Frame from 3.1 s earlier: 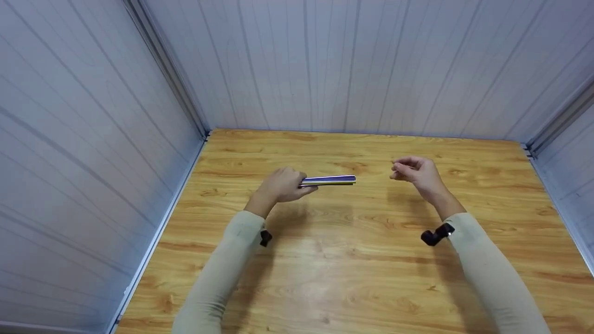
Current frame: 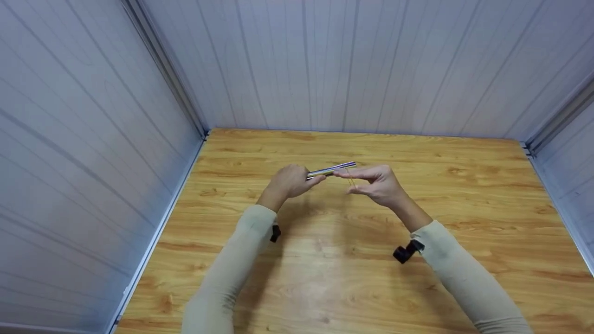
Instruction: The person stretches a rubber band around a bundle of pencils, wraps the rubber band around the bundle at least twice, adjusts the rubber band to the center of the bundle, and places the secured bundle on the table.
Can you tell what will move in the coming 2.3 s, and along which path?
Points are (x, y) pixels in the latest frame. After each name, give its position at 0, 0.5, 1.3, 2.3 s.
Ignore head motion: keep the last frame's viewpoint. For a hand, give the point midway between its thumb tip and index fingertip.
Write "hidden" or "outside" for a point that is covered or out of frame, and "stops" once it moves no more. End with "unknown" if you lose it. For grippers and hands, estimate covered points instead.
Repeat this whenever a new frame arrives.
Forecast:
bundle of pencils: (321, 173) (316, 156) (321, 157) (329, 180)
yellow rubber band: (351, 180) (350, 186) (368, 165) (363, 172)
left hand: (311, 181) (307, 168) (306, 165) (322, 182)
right hand: (338, 180) (337, 180) (367, 158) (348, 166)

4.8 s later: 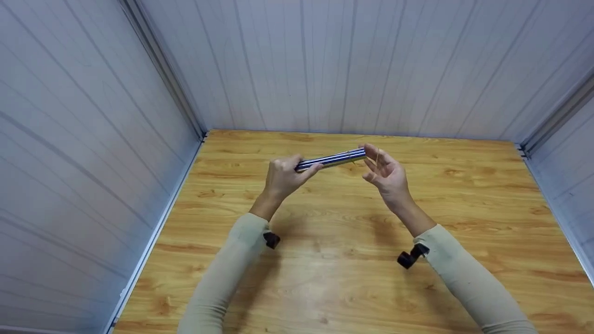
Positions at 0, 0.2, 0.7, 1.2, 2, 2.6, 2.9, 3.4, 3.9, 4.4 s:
bundle of pencils: (324, 161) (328, 169) (329, 170) (328, 171) (322, 174) (333, 178) (337, 177) (340, 178) (347, 184) (349, 181)
yellow rubber band: (370, 162) (365, 168) (360, 170) (356, 171) (348, 173) (356, 178) (360, 177) (361, 177) (364, 184) (367, 181)
left hand: (309, 167) (315, 172) (313, 174) (312, 175) (306, 178) (317, 180) (321, 181) (324, 181) (330, 187) (331, 180)
right hand: (360, 156) (354, 161) (350, 169) (351, 171) (360, 171) (359, 177) (362, 175) (361, 176) (354, 184) (359, 180)

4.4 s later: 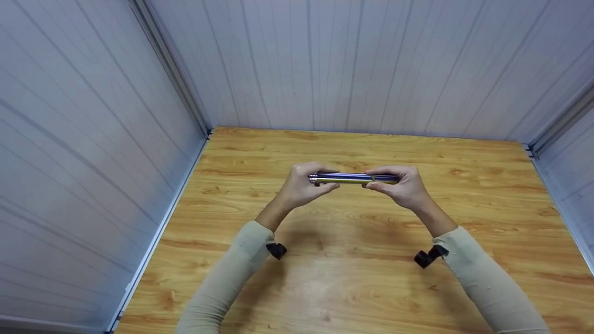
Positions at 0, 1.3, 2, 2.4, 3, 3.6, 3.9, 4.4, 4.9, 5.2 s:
yellow rubber band: (372, 179) (367, 179) (364, 182) (362, 181) (358, 183) (356, 183) (355, 184) (355, 183) (353, 185) (346, 183)
right hand: (365, 178) (365, 178) (360, 181) (363, 182) (354, 183) (356, 184) (352, 184) (355, 183) (349, 184) (359, 181)

